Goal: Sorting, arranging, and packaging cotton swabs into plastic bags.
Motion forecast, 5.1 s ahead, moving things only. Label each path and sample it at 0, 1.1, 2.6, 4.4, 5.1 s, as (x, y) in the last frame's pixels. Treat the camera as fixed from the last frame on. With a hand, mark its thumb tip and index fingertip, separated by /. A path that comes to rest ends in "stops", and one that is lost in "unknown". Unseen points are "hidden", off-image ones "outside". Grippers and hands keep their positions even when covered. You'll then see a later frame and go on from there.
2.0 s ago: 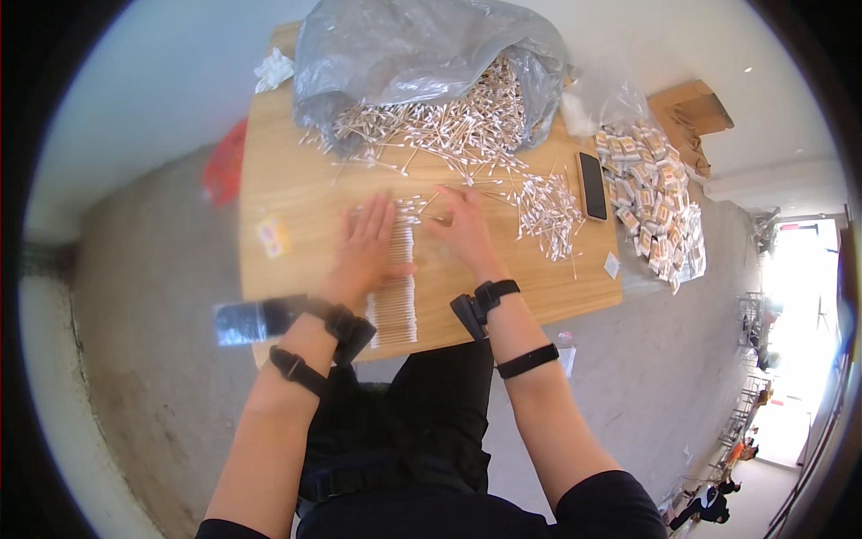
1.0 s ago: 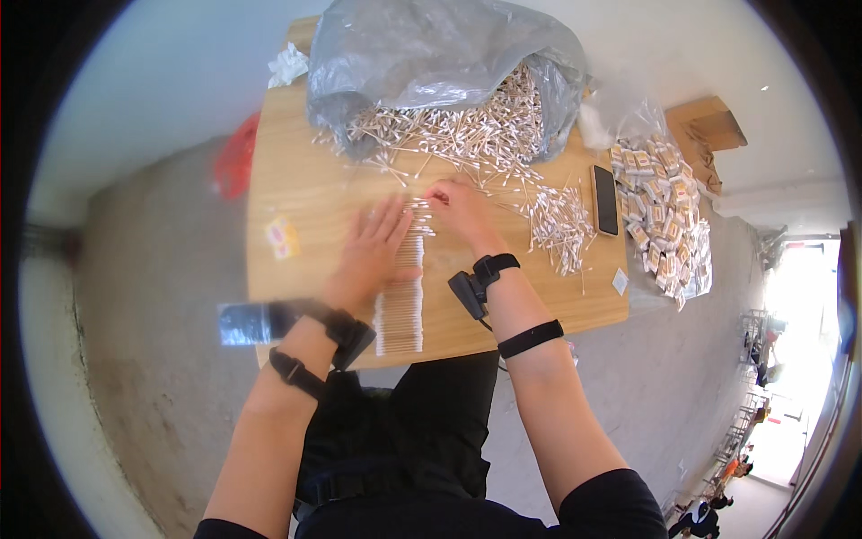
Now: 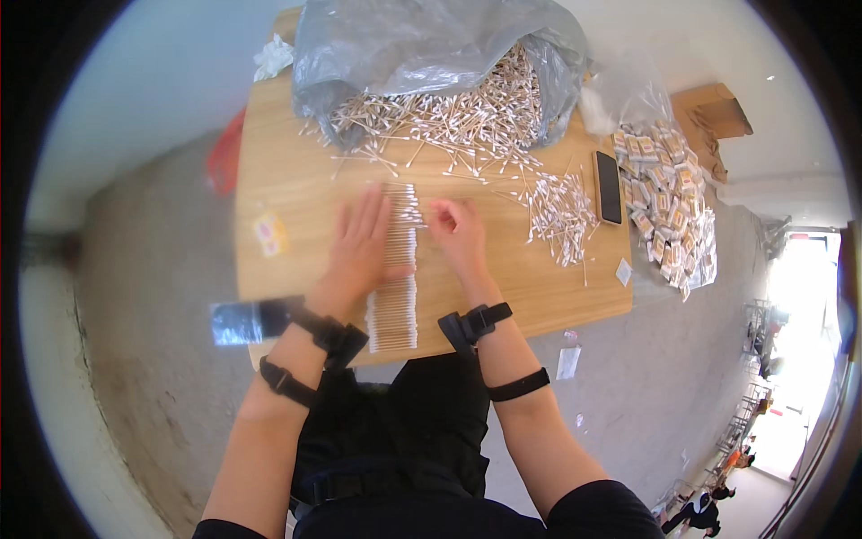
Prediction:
right hand: (439, 211)/(439, 202) (424, 215)/(424, 206) (418, 222)/(421, 214) (437, 197)/(438, 195) (460, 188)/(449, 187)

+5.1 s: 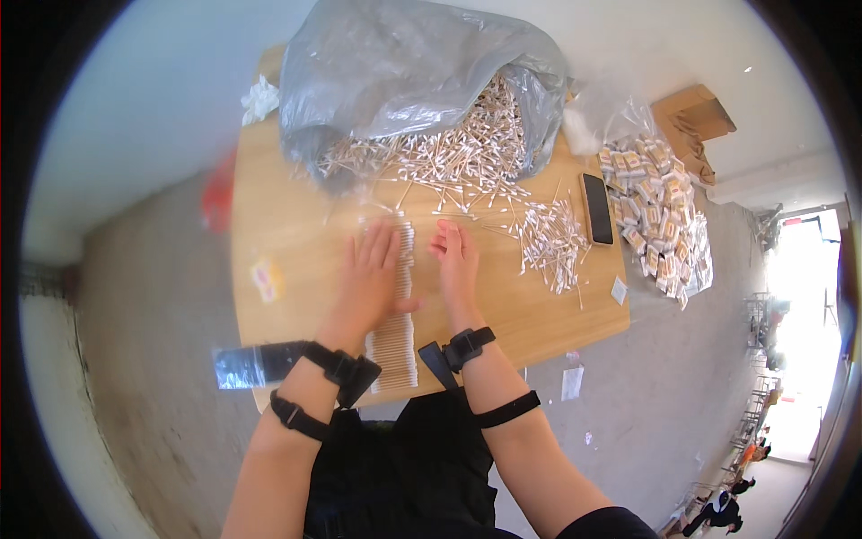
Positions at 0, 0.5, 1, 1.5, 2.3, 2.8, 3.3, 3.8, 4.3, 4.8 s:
long row of cotton swabs: (396, 294) (389, 293) (386, 297) (385, 294) (380, 302) (386, 307) (381, 288) stops
small batch of cotton swabs: hidden hidden hidden hidden hidden hidden (395, 359) (396, 358) (396, 358) (380, 369)
left hand: (416, 305)/(389, 231) (404, 305)/(373, 225) (397, 307)/(353, 229) unknown
right hand: (445, 225)/(434, 225) (430, 213)/(418, 202) (418, 218)/(405, 204) (425, 221)/(411, 207) (457, 238)/(434, 222) (438, 262)/(422, 241) (429, 322)/(429, 311) (401, 334)/(405, 331) (406, 334)/(409, 331) (383, 365)/(384, 333)

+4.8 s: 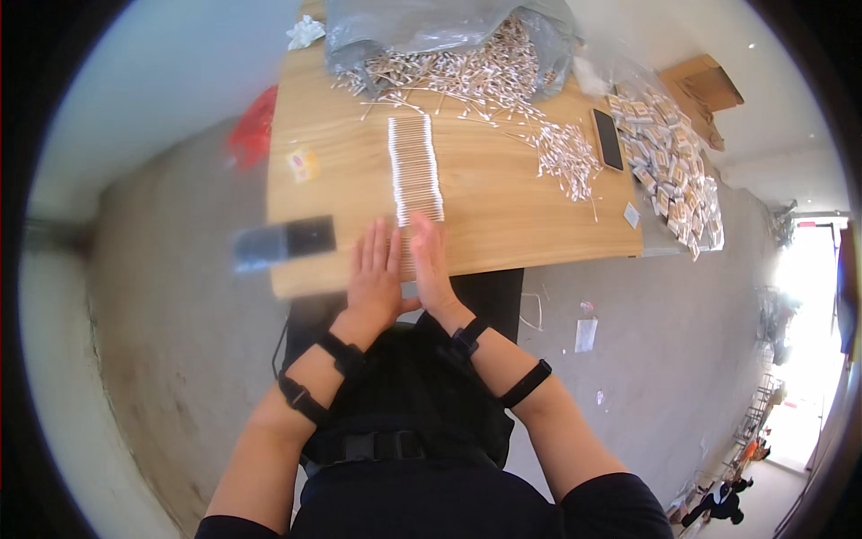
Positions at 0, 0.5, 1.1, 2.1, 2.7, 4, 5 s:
small batch of cotton swabs: (407, 252) (328, 236) (318, 237) (305, 238) (284, 242) (269, 245) (269, 245)
yellow label card: (302, 164) (302, 164) (302, 164) (302, 164) (302, 164) (321, 162) (318, 166)
left hand: (417, 301)/(391, 230) (346, 267)/(319, 216) (349, 264)/(309, 211) (290, 245)/(284, 247) (262, 230)/(267, 236) (249, 247)/(262, 247) (238, 252)/(228, 247)
right hand: (411, 240)/(413, 216) (330, 218)/(338, 196) (332, 203)/(324, 177) (324, 201)/(320, 181) (304, 204)/(300, 185) (323, 168)/(325, 142) (319, 171)/(324, 166)

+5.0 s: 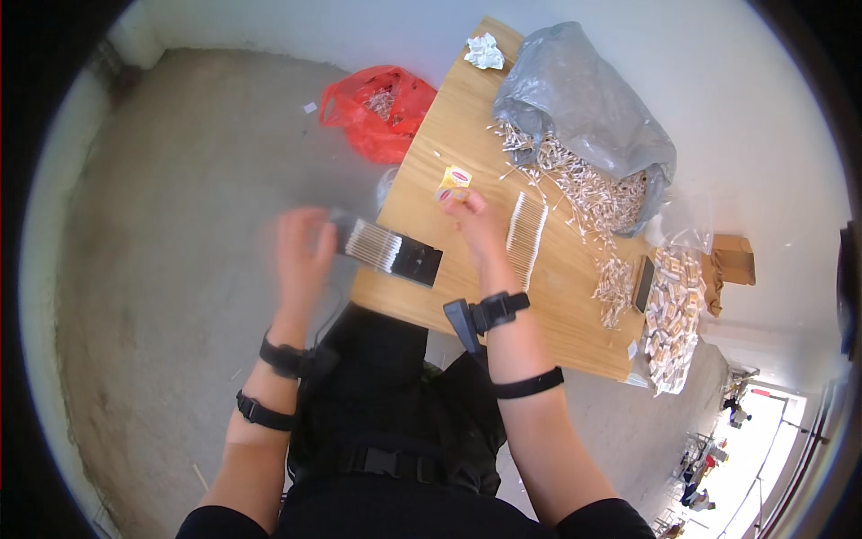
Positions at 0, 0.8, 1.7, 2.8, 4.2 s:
yellow label card: (448, 194) (381, 280) (393, 255) (374, 242) (376, 246)
left hand: (328, 227)/(317, 213) (371, 273)/(366, 274) (356, 210)/(354, 224) (346, 210)/(348, 224) (494, 334)/(504, 282)
right hand: (444, 198)/(446, 194) (389, 286)/(387, 284) (406, 256)/(408, 246) (410, 224)/(406, 206) (523, 279)/(527, 272)

